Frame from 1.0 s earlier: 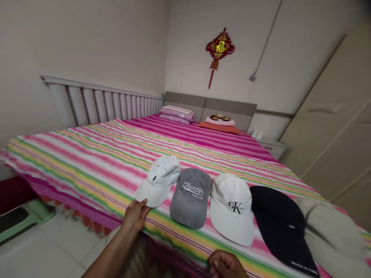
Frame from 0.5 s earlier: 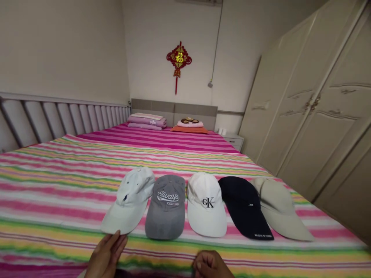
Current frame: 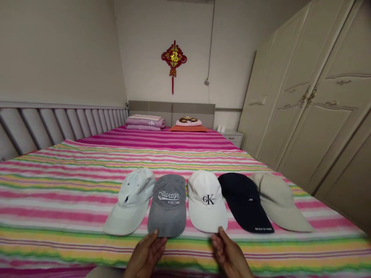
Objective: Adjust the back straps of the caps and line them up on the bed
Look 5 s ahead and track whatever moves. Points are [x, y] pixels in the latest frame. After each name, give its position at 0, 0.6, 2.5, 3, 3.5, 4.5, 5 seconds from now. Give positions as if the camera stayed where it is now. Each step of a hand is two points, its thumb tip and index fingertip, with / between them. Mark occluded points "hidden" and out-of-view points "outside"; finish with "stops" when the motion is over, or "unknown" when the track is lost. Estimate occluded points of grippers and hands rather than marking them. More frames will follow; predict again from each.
pale mint cap with small logo: [132, 200] [132, 200] [132, 200] [132, 200] [132, 200] [132, 200] [125, 203]
right hand: [216, 224]/[216, 234] [215, 224]/[215, 235] [280, 222]/[287, 224] unknown

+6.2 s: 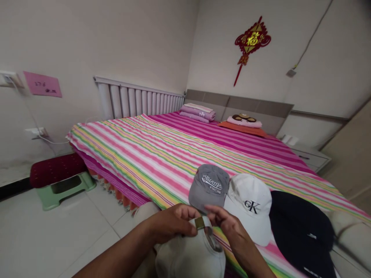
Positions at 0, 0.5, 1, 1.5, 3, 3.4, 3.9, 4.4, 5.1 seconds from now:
pale mint cap with small logo: [190, 253] [196, 267] [191, 268] [188, 259] [171, 204] [165, 157] [165, 161] stops
gray cap with white script: [209, 188] [209, 188] [209, 188] [209, 188] [209, 188] [209, 188] [208, 186] [205, 228] [207, 255]
left hand: [194, 234]/[203, 228] [191, 251]/[207, 245] [199, 242]/[196, 247] [176, 236]/[180, 243] [156, 197]/[157, 189] [157, 145]/[159, 144] [175, 171]/[177, 175] [193, 205]/[205, 191] [216, 232]/[213, 227]
right hand: [221, 220]/[209, 215] [213, 227]/[216, 241] [200, 233]/[207, 244] [202, 226]/[208, 235] [207, 185]/[203, 184] [214, 209]/[211, 217] [213, 209]/[215, 212] [238, 235]/[223, 224] [219, 238]/[215, 223]

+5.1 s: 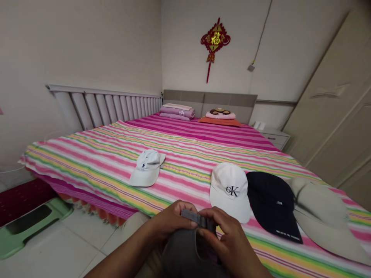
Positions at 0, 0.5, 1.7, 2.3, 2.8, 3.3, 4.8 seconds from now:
gray cap with white script: [188, 251] [183, 263] [189, 259] [192, 255] [191, 246] [185, 231] hidden
left hand: [197, 226]/[195, 221] [199, 227]/[194, 225] [198, 222]/[194, 222] [195, 222]/[194, 223] [176, 199]/[174, 201] [171, 233]/[180, 226] unknown
right hand: [201, 230]/[196, 217] [204, 229]/[197, 229] [204, 225]/[201, 229] [211, 210]/[203, 212] [225, 207]/[222, 215] [203, 222]/[201, 220] [238, 215]/[240, 216]

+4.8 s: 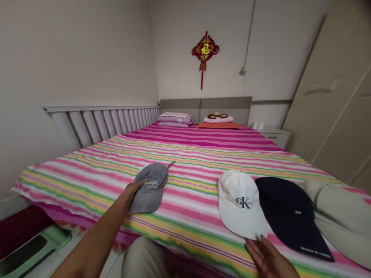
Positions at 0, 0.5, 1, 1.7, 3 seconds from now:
white CK cap: [241, 203] [233, 198] [236, 264] outside [231, 274]
right hand: [255, 233]/[258, 233] [241, 229]/[244, 227] [281, 259]/[250, 252] [248, 259]/[254, 277] [255, 215]/[252, 216]

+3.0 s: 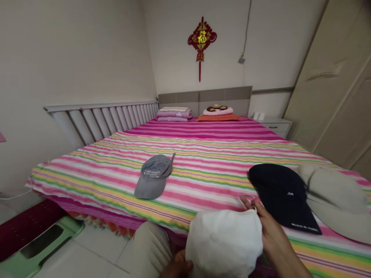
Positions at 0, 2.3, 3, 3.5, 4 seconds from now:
white CK cap: [224, 242] [152, 171] stops
dark navy cap: [282, 195] [218, 233] [225, 265] [222, 260] [231, 243]
right hand: [248, 196]/[245, 198] [246, 244]/[243, 248] [225, 221]/[229, 233] [235, 229]/[227, 227] [244, 216]/[237, 207]

